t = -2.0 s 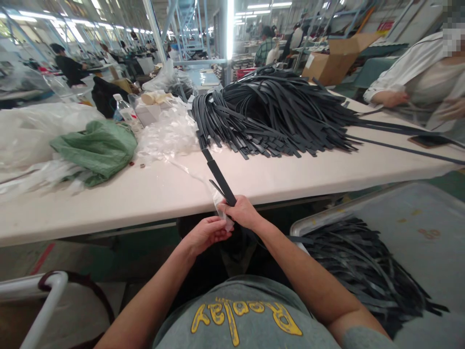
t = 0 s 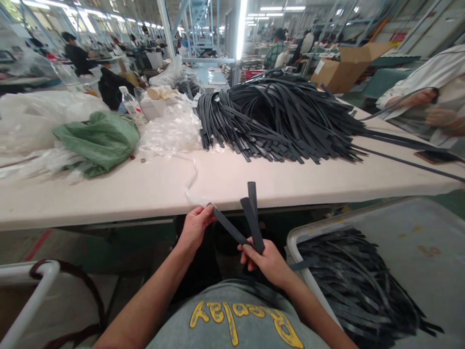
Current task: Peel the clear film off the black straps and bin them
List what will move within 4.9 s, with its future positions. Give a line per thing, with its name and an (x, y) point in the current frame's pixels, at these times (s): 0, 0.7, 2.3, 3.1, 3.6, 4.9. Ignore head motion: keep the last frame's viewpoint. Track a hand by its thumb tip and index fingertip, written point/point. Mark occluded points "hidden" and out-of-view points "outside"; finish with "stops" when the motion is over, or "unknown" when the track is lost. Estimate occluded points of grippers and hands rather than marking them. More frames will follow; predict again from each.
bunch of black straps: (254, 221) (243, 227) (267, 247) (276, 302) (326, 296) hidden
black strap: (231, 229) (223, 226) (220, 223) (225, 217) (220, 255) hidden
clear plastic film sleeve: (192, 192) hidden (201, 202) (211, 199) (213, 241) hidden
right hand: (242, 245)/(238, 250) (244, 255)/(241, 263) (261, 272)/(263, 289) (264, 271)/(255, 264) (300, 294)/(296, 299) unknown

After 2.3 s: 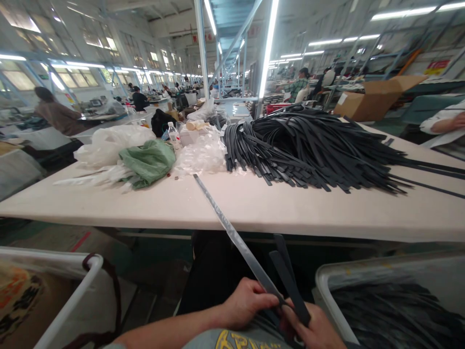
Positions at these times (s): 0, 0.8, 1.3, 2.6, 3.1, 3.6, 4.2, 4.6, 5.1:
bunch of black straps: (289, 279) (301, 342) outside hidden hidden hidden (227, 206) (230, 206) (246, 207)
black strap: (240, 244) (246, 238) (240, 276) hidden hidden hidden hidden hidden hidden
clear plastic film sleeve: (224, 221) (234, 218) (234, 260) hidden hidden hidden hidden hidden hidden
clear plastic film sleeve: hidden hidden hidden hidden (194, 171) (209, 187) (215, 205) (219, 210) (224, 207)
left hand: (279, 298)/(281, 305) (273, 280)/(275, 284) (222, 191)/(225, 188) (271, 237)/(275, 237) (200, 178)/(199, 179) (211, 203)/(211, 206) (220, 244)/(218, 241) (232, 247)/(235, 250) (236, 243)/(236, 247)
right hand: (283, 306)/(286, 332) (286, 303)/(276, 292) (330, 339)/(326, 347) unknown

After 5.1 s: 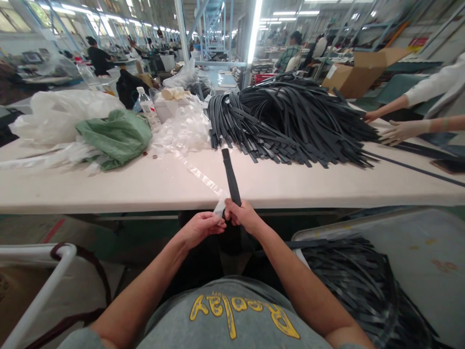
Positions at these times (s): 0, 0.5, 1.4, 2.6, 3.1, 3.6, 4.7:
bunch of black straps: (232, 182) (250, 195) (261, 207) (246, 220) (252, 212) (221, 204) (242, 213)
black strap: hidden hidden (241, 212) (231, 224) (230, 223) (205, 221) (228, 227)
clear plastic film sleeve: (209, 184) (214, 191) (207, 187) (206, 191) (205, 198) (202, 199) (201, 200)
left hand: (221, 218)/(222, 222) (242, 242)/(246, 238) (219, 212)/(219, 215) (221, 214)/(229, 218) (231, 240)/(233, 251) (222, 237)/(226, 240) (216, 212)/(218, 219)
right hand: (225, 200)/(221, 208) (246, 184)/(232, 193) (246, 220)/(246, 227) (240, 233)/(244, 242) (241, 230)/(236, 238) (216, 226)/(216, 230) (238, 233)/(240, 242)

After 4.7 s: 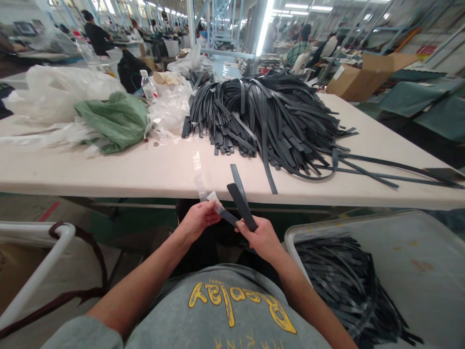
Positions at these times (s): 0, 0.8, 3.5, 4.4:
bunch of black straps: (242, 204) (258, 214) (314, 224) (353, 257)
black strap: (228, 216) (236, 221) (239, 221) (221, 264)
clear plastic film sleeve: (203, 189) (216, 197) (220, 194) (221, 235)
left hand: (218, 201)/(219, 209) (231, 212)/(233, 214) (251, 232)/(253, 235) (240, 194)/(244, 192)
right hand: (238, 222)/(239, 231) (247, 232)/(243, 244) (272, 248)/(265, 237) (309, 254)/(300, 253)

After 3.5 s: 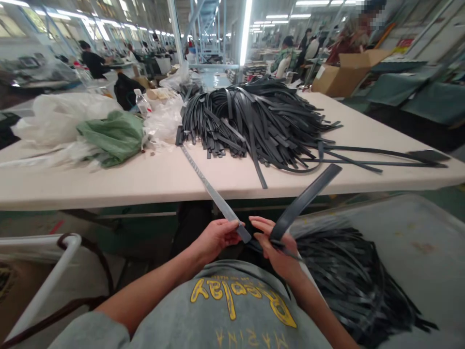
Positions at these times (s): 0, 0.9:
bunch of black straps: (294, 208) (330, 234)
black strap: (229, 213) (215, 252)
clear plastic film sleeve: (211, 191) (214, 228)
left hand: (239, 221)/(244, 225) (228, 189)/(233, 188)
right hand: (260, 234)/(253, 225) (292, 236)/(286, 237)

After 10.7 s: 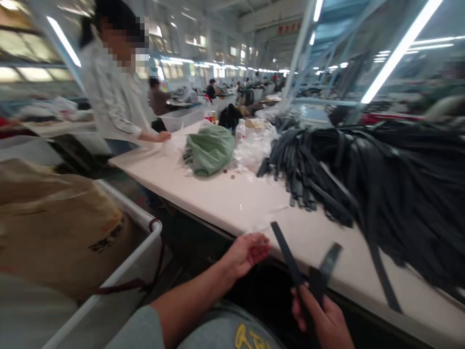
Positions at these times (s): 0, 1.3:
clear plastic film sleeve: (262, 225) (275, 221)
left hand: (262, 237)/(265, 241) (255, 223)/(258, 224)

